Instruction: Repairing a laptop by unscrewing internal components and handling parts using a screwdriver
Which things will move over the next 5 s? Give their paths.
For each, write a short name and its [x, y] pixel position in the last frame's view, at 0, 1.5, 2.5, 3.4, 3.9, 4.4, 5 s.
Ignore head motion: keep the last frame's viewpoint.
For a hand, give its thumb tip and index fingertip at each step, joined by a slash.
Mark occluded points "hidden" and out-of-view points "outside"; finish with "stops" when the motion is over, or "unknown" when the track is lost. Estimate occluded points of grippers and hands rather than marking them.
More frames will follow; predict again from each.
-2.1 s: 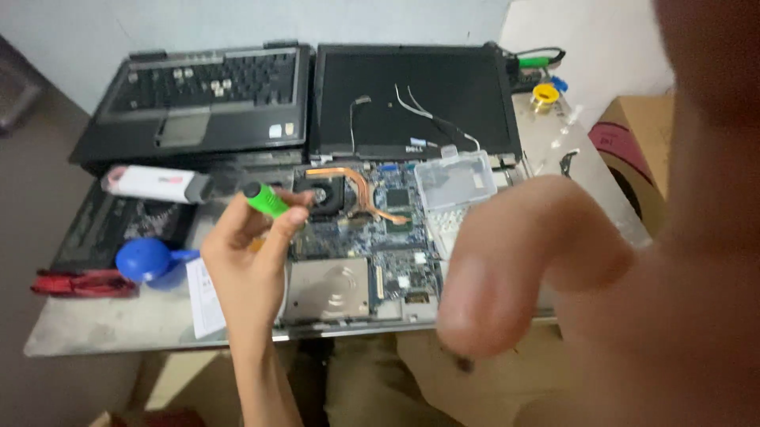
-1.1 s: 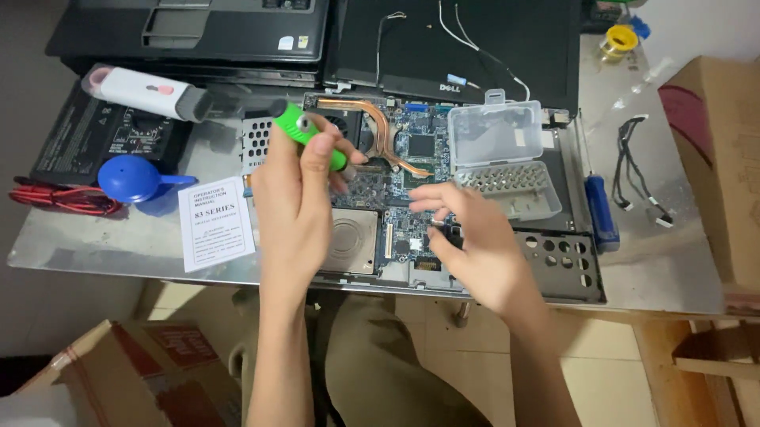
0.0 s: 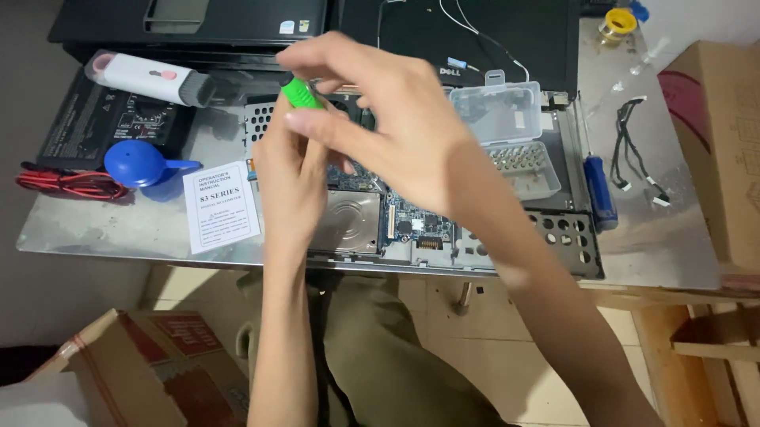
green-handled screwdriver: [318, 119] [211, 130] [111, 153] [24, 221] [6, 255] outside outside
clear plastic screwdriver bit case: [508, 142] [508, 142] [508, 142] [482, 133] [230, 171] [193, 187] [180, 187]
small metal screwdriver bit: hidden hidden [153, 58] [53, 119] [12, 154] [38, 161] [61, 112]
left hand: [328, 113]/[332, 93] [178, 110]/[192, 100] [51, 181]/[129, 163] outside/[23, 222] outside/[1, 255] outside outside
right hand: [302, 118]/[285, 61] [475, 44]/[453, 53] [400, 144]/[410, 140] [515, 72]/[508, 92] [253, 107]/[253, 118] [216, 122]/[222, 116] [346, 99]/[351, 98]

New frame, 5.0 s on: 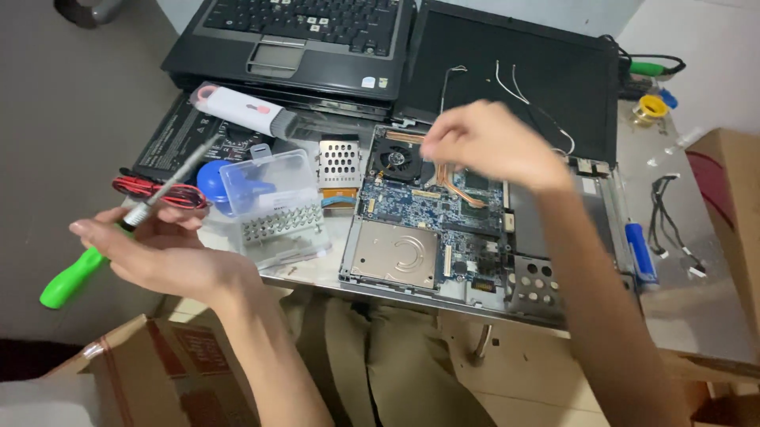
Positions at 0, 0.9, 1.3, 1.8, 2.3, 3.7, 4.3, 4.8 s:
green-handled screwdriver: [137, 215] [136, 209] [36, 312] [94, 267] [98, 265] [113, 262] stops
small metal screwdriver bit: [215, 139] [236, 174] [318, 129] [305, 182] [333, 160] [268, 201] hidden hidden
left hand: [78, 238]/[133, 210] [59, 220]/[119, 203] outside/[36, 300] [29, 293]/[77, 265] [33, 283]/[77, 265] [53, 282]/[97, 258] [49, 275]/[96, 258] [56, 275]/[99, 259]
right hand: [427, 150]/[429, 149] [245, 175]/[249, 166] [322, 146]/[310, 134] [314, 177]/[314, 176] [343, 153]/[343, 155] [277, 193]/[277, 189] [268, 216]/[273, 216] [265, 214]/[271, 216]

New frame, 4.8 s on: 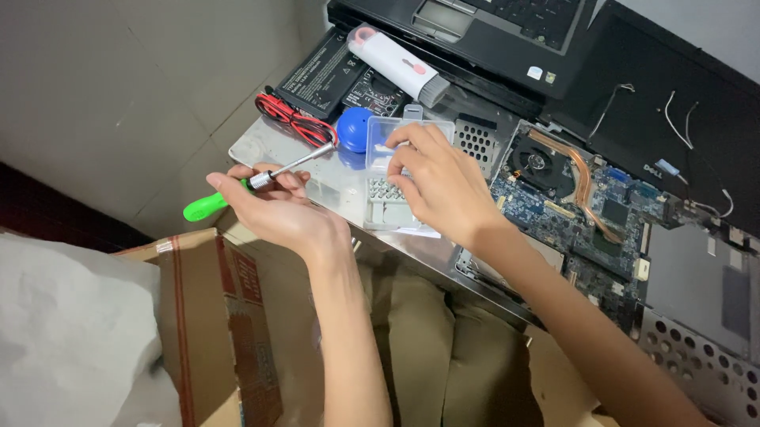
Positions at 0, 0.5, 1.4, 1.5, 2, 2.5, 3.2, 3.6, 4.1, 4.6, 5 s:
left hand: [212, 175]/[246, 172] [209, 174]/[244, 170] [214, 176]/[246, 173] [214, 178]/[247, 175] [212, 177]/[244, 175] [208, 176]/[241, 172] [206, 179]/[240, 176] [207, 180]/[239, 177] [211, 186]/[240, 180] [227, 186]/[265, 178] [223, 186]/[261, 176]
right hand: [395, 177]/[402, 181] [390, 182]/[396, 189] [466, 179]/[458, 171] [459, 184]/[452, 180] [463, 189]/[450, 197] [448, 201]/[424, 201] [440, 201]/[431, 190] [430, 190]/[425, 190] [419, 193]/[423, 193] [441, 187]/[433, 190] [480, 187]/[473, 189]

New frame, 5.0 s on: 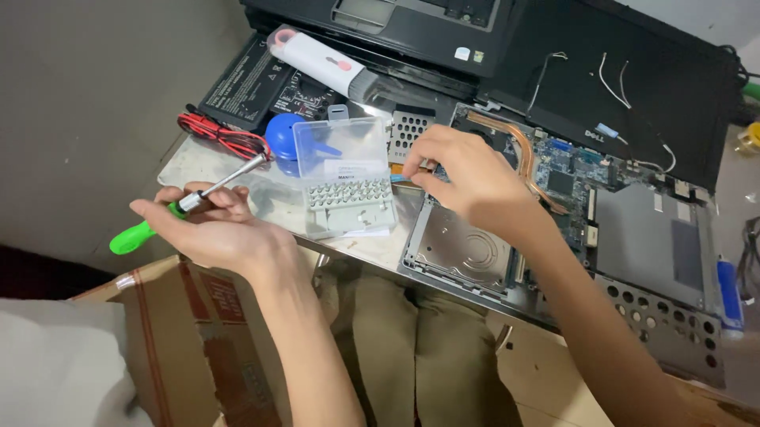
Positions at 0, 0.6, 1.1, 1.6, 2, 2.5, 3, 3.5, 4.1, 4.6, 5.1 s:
green-handled screwdriver: [190, 202] [188, 201] [182, 207] [179, 210] [177, 209] [174, 211] [312, 160] [363, 155] [495, 105] [535, 114] [534, 117]
small metal screwdriver bit: hidden hidden hidden hidden hidden hidden [438, 162] [469, 161] [554, 143] hidden hidden
left hand: [131, 215]/[177, 197] [133, 205]/[175, 198] [129, 211]/[166, 202] [123, 212]/[162, 206] [121, 213]/[160, 206] [117, 212]/[158, 204] [259, 129]/[300, 149] [317, 126]/[351, 147] [502, 76]/[500, 98] [586, 112]/[550, 117] [578, 122]/[555, 104]
right hand: [418, 178]/[412, 180] [410, 184]/[401, 183] [406, 179]/[403, 180] [395, 175]/[404, 183] [391, 172]/[406, 181] [414, 160]/[417, 161] [463, 158]/[454, 161] [492, 162]/[479, 169] [575, 134]/[549, 131] [522, 170]/[514, 167] [513, 174]/[510, 169]

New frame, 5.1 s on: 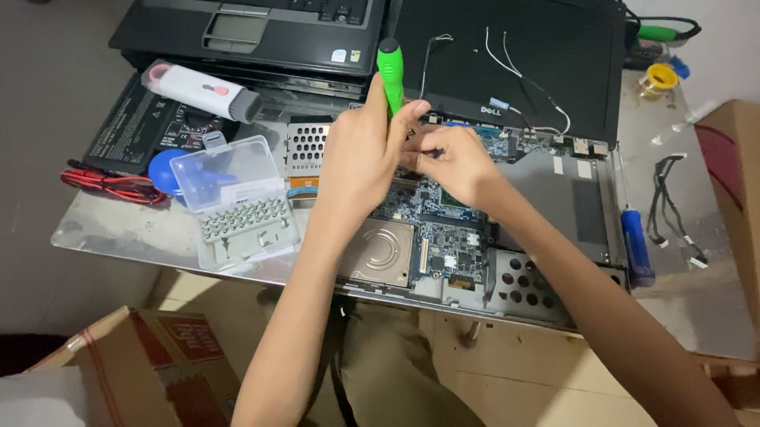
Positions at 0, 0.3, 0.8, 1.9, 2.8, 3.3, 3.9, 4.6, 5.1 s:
green-handled screwdriver: [395, 104] [394, 107] [406, 112] [191, 159] [18, 255] [26, 255] [27, 257] [120, 224] [207, 201]
small metal screwdriver bit: hidden hidden hidden [280, 115] [274, 190] hidden hidden hidden hidden
small metal screwdriver bit: hidden hidden hidden hidden hidden hidden hidden [239, 175] [316, 166]
left hand: [418, 105]/[401, 89] [420, 110]/[402, 80] [435, 118]/[421, 97] [108, 170]/[169, 151] outside/[3, 251] outside/[11, 248] outside/[13, 248] [57, 230]/[116, 211] [142, 203]/[202, 185]
right hand: [402, 162]/[402, 157] [403, 160]/[400, 157] [412, 163]/[403, 160] [321, 97]/[319, 95] [278, 188]/[279, 186] [272, 195]/[278, 193] [244, 205]/[252, 208] [252, 168]/[258, 168] [326, 158]/[333, 157]

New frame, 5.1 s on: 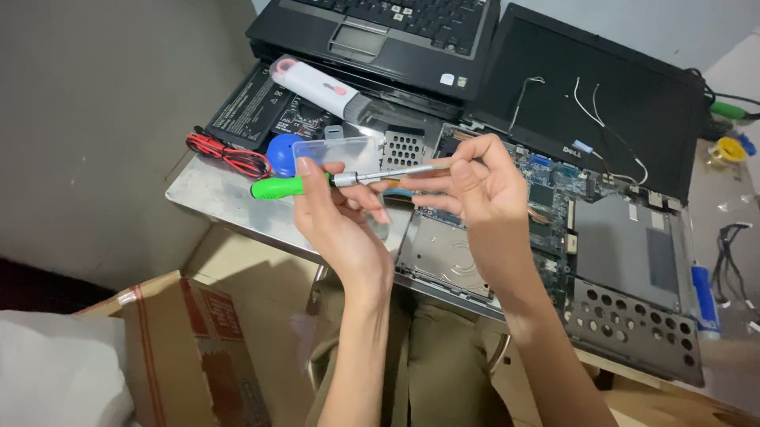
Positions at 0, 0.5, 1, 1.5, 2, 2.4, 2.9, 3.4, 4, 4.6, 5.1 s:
green-handled screwdriver: [344, 179] [395, 182] [430, 189] [450, 189] [454, 182] [445, 175] [438, 181] [453, 183] [482, 127] [487, 131] [490, 130]
small metal screwdriver bit: [442, 167] [474, 165] [530, 169] [541, 175] [516, 170] [515, 162] [513, 178] [522, 196] [507, 182] hidden hidden
left hand: [298, 169]/[337, 165] [367, 172]/[391, 170] [398, 181]/[421, 179] [413, 181]/[437, 181] [449, 170]/[456, 173] [419, 163]/[436, 168] [409, 167]/[429, 174] [436, 161]/[446, 173] [493, 101]/[482, 123] [525, 129]/[501, 129] [516, 130]/[499, 121]
right hand: [456, 162]/[457, 162] [479, 172]/[475, 177] [540, 167]/[517, 161] [539, 169]/[515, 170] [516, 175]/[504, 172] [512, 194]/[493, 166] [518, 185]/[514, 179] [527, 195]/[519, 188] [522, 168]/[508, 163] [489, 180]/[483, 172] [489, 180]/[486, 173]

